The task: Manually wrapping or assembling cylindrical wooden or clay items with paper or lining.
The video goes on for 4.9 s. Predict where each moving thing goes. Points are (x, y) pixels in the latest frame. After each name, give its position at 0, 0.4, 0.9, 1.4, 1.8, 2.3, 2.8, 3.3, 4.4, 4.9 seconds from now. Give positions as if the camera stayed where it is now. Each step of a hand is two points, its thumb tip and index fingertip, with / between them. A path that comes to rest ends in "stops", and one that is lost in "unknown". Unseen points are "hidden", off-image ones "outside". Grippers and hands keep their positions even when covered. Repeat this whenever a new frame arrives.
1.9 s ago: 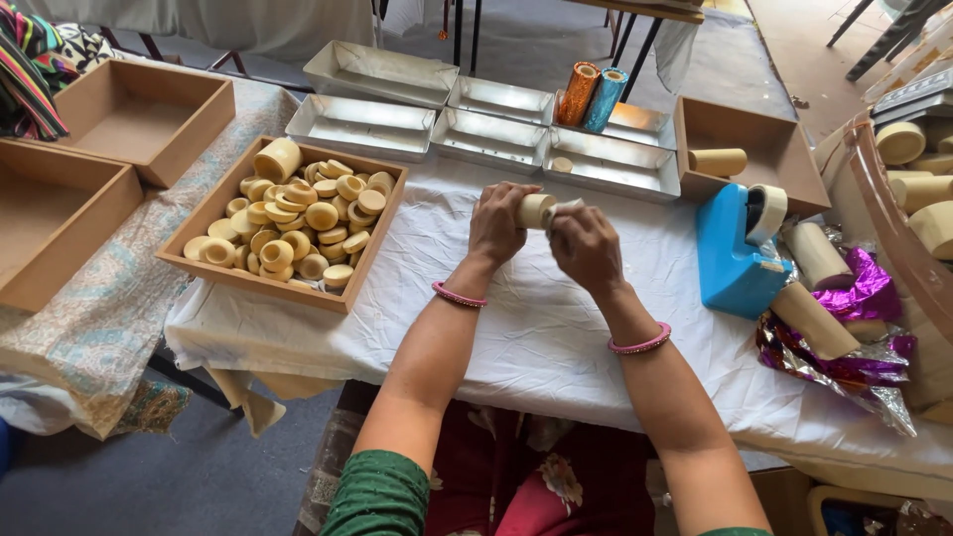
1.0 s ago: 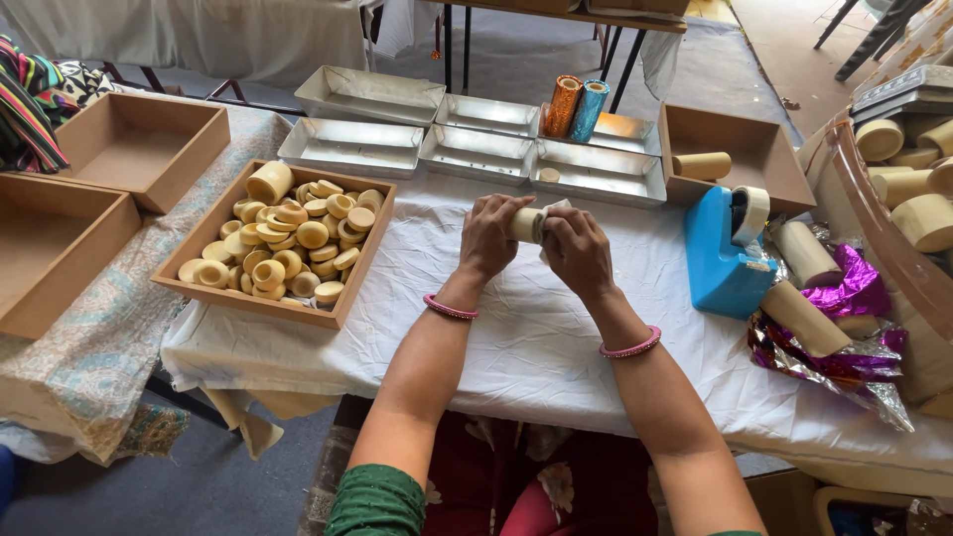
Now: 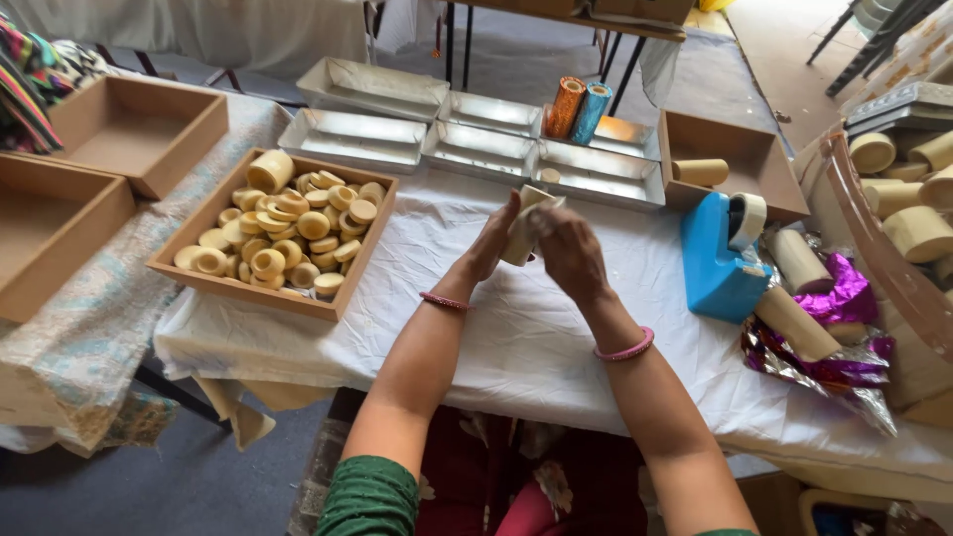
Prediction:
pale wooden cylinder: (524, 226) (516, 205) (512, 202) (508, 204) (522, 226) (531, 230) (529, 232) (522, 223) (519, 208) (507, 202)
small white cloth: (542, 217) (514, 234) (517, 235) (509, 232) (548, 203) (558, 198) (559, 205) (547, 213) (522, 225) (508, 231)
left hand: (511, 193)/(542, 205) (490, 180)/(525, 187) (498, 182)/(504, 167) (490, 181)/(510, 184) (510, 191)/(533, 212) (537, 202)/(550, 205) (530, 204)/(545, 208) (513, 190)/(541, 203) (497, 185)/(523, 192) (485, 180)/(507, 177)
right hand: (533, 236)/(531, 223) (517, 249)/(509, 234) (514, 241)/(508, 224) (513, 251)/(511, 240) (546, 224)/(543, 202) (555, 220)/(551, 200) (547, 225)/(547, 204) (536, 231)/(536, 216) (519, 242)/(512, 230) (510, 249)/(502, 240)

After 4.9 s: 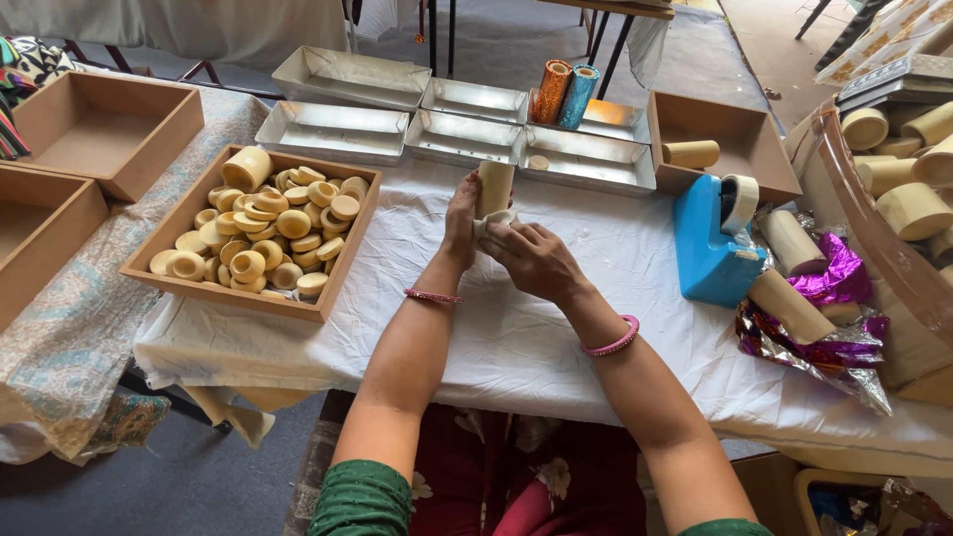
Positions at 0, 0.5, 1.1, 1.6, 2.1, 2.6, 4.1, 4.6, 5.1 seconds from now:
pale wooden cylinder: (493, 197) (500, 199) (494, 196) (507, 204) (510, 212) (515, 216) (502, 212) stops
small white cloth: (494, 226) (512, 214) (508, 220) (529, 204) (537, 196) (545, 194) (525, 220) stops
left hand: (469, 175)/(492, 171) (480, 176)/(496, 169) (468, 174)/(496, 172) (488, 178)/(513, 180) (500, 184)/(517, 180) (533, 208)/(523, 184) (500, 216)/(503, 170) (504, 221)/(516, 181) (504, 214)/(509, 177)
right hand: (497, 245)/(488, 236) (515, 233)/(506, 212) (508, 233)/(500, 220) (528, 219)/(519, 199) (533, 214)/(529, 188) (542, 208)/(539, 187) (523, 228)/(523, 221) stops

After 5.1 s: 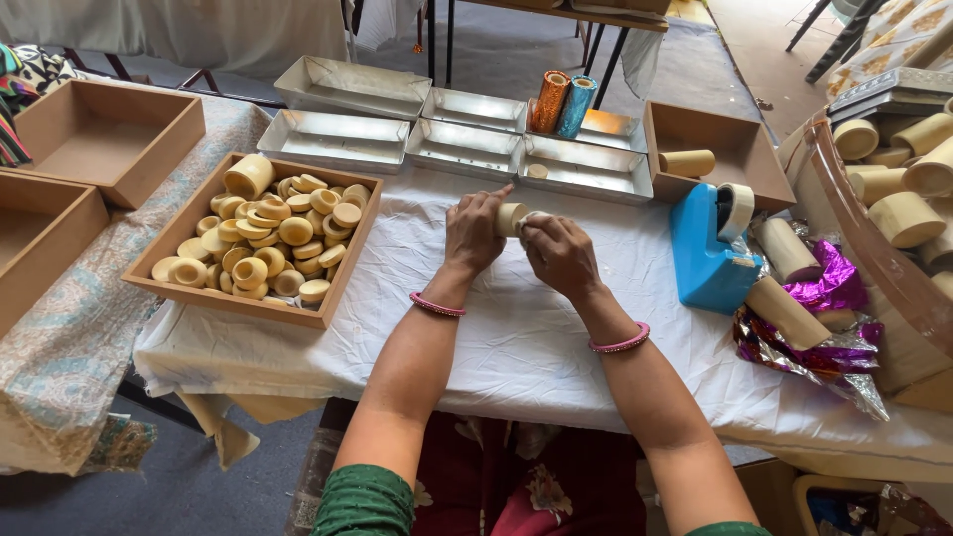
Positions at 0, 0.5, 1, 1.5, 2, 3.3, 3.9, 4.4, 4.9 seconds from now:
pale wooden cylinder: (503, 219) (507, 221) (509, 221) (513, 223) (500, 216) (530, 230) (516, 230) (514, 228) (509, 228)
small white cloth: (529, 222) (532, 218) (533, 225) (537, 229) (538, 214) (561, 200) (540, 213) stops
left hand: (503, 221)/(508, 184) (503, 223)/(514, 187) (512, 225)/(518, 189) (513, 229)/(519, 186) (500, 216)/(491, 185) (519, 248)/(522, 200) (520, 243)/(507, 173) (508, 202)/(488, 188) (505, 201)/(486, 195)
right hand: (525, 233)/(526, 228) (527, 232)/(527, 227) (534, 230)/(533, 218) (541, 225)/(537, 212) (540, 234)/(530, 218) (546, 225)/(543, 219) (521, 237)/(513, 221) (521, 236)/(520, 213) (512, 240)/(514, 216)

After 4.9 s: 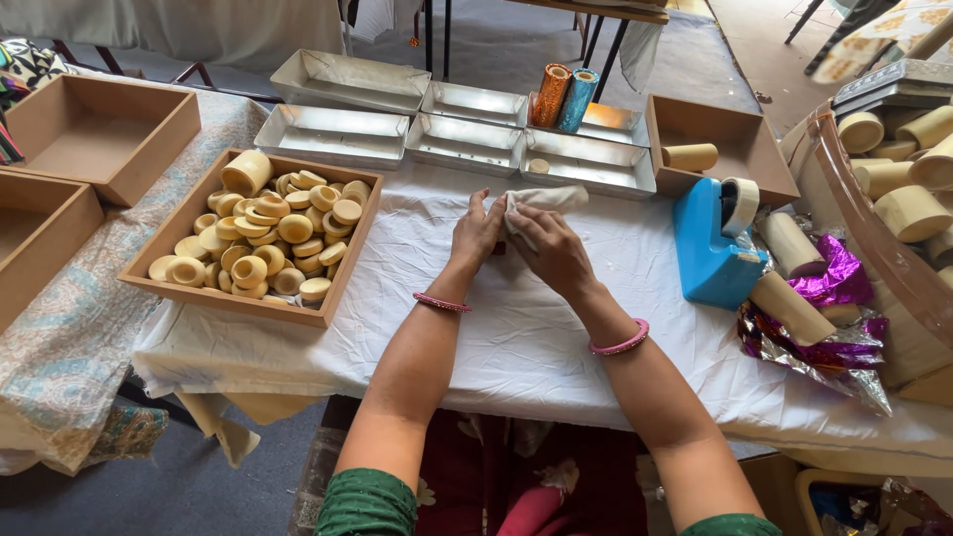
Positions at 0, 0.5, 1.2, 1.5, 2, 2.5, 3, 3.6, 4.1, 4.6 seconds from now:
pale wooden cylinder: (508, 223) (521, 217) (525, 219) (522, 220) (511, 224) (511, 227) (515, 230) (512, 222) (514, 222) (527, 225)
small white cloth: (542, 203) (560, 203) (562, 200) (562, 200) (550, 204) (532, 207) (542, 206) (533, 199) (554, 198) (551, 219)
left hand: (503, 196)/(484, 190) (535, 232)/(498, 172) (538, 236)/(505, 169) (514, 201)/(476, 176) (527, 233)/(494, 170) (526, 242)/(502, 171) (523, 250)/(510, 174) (511, 199)/(480, 176) (535, 239)/(501, 164) (517, 251)/(518, 174)
right hand: (512, 235)/(513, 211) (547, 224)/(546, 208) (540, 227)/(535, 219) (540, 224)/(538, 203) (527, 234)/(519, 214) (521, 238)/(515, 216) (521, 238)/(518, 219) (522, 235)/(518, 212) (536, 227)/(528, 210) (562, 221)/(554, 203)

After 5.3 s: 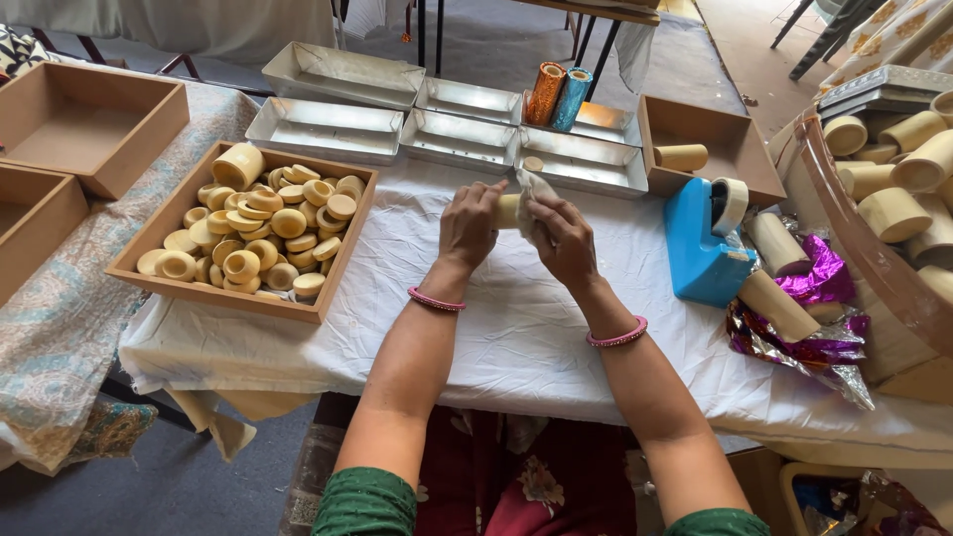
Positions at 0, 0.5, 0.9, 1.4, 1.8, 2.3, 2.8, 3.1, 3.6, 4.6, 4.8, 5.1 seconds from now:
pale wooden cylinder: (508, 211) (511, 213) (508, 204) (507, 200) (499, 197) (506, 195) (497, 210) (480, 191) (480, 192) (487, 193) (498, 207) (489, 194)
small white cloth: (535, 203) (544, 222) (536, 195) (538, 206) (526, 212) (535, 193) (536, 191) (498, 217) (508, 208) (519, 206) (524, 203) (509, 217)
left hand: (489, 213)/(502, 180) (501, 212)/(509, 183) (495, 205)/(501, 176) (499, 202)/(506, 171) (490, 206)/(497, 171) (529, 219)/(508, 180) (495, 188)/(509, 195) (453, 170)/(474, 166) (456, 171)/(481, 169) (458, 171)/(484, 164) (498, 187)/(510, 185) (463, 173)/(490, 172)
right hand: (535, 220)/(529, 203) (554, 216)/(559, 206) (529, 215)/(531, 193) (542, 213)/(536, 197) (531, 217)/(525, 206) (532, 212)/(528, 186) (529, 215)/(516, 207) (490, 244)/(476, 241) (501, 234)/(488, 230) (513, 225)/(496, 222) (526, 216)/(518, 206) (511, 232)/(499, 227)

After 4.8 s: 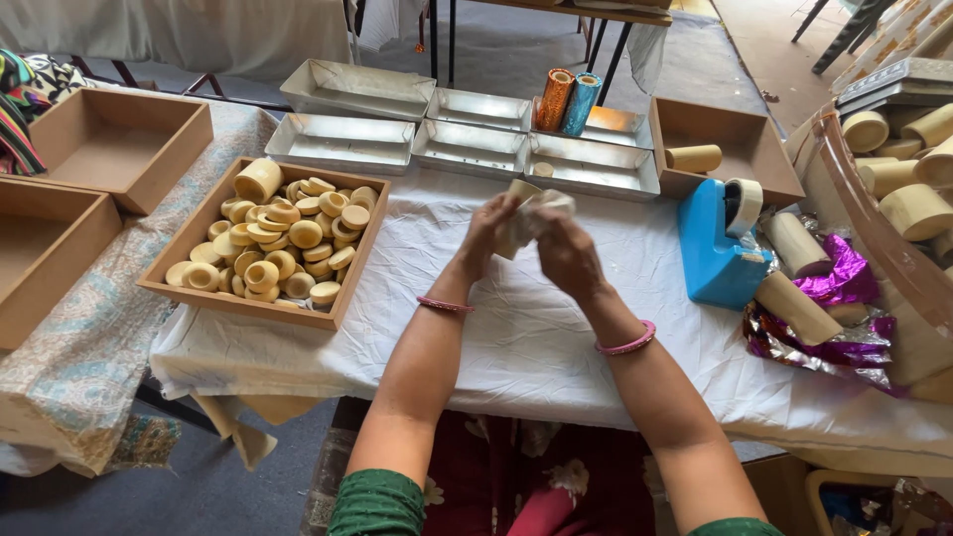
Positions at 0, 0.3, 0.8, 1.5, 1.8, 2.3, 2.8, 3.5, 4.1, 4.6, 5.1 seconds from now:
pale wooden cylinder: (514, 217) (504, 205) (511, 207) (510, 208) (524, 226) (527, 226) (524, 223) (531, 227) (534, 229) (522, 225) (504, 206)
small white cloth: (539, 213) (525, 228) (538, 219) (526, 223) (561, 201) (556, 206) (538, 222) (565, 204) (568, 205) (536, 224) (513, 235)
left hand: (513, 197)/(525, 195) (478, 185)/(505, 182) (485, 185)/(518, 193) (495, 185)/(516, 182) (529, 201)/(539, 187) (532, 204)/(542, 202) (512, 195)/(530, 203) (540, 212)/(543, 207) (545, 216)/(550, 214) (511, 195)/(537, 219) (483, 186)/(505, 192)
right hand: (541, 226)/(533, 217) (528, 242)/(515, 238) (513, 251)/(522, 231) (504, 258)/(504, 232) (549, 215)/(555, 195) (551, 216)/(553, 208) (534, 228)/(530, 224) (560, 208)/(566, 201) (562, 213)/(569, 204) (537, 228)/(536, 224) (514, 246)/(508, 241)

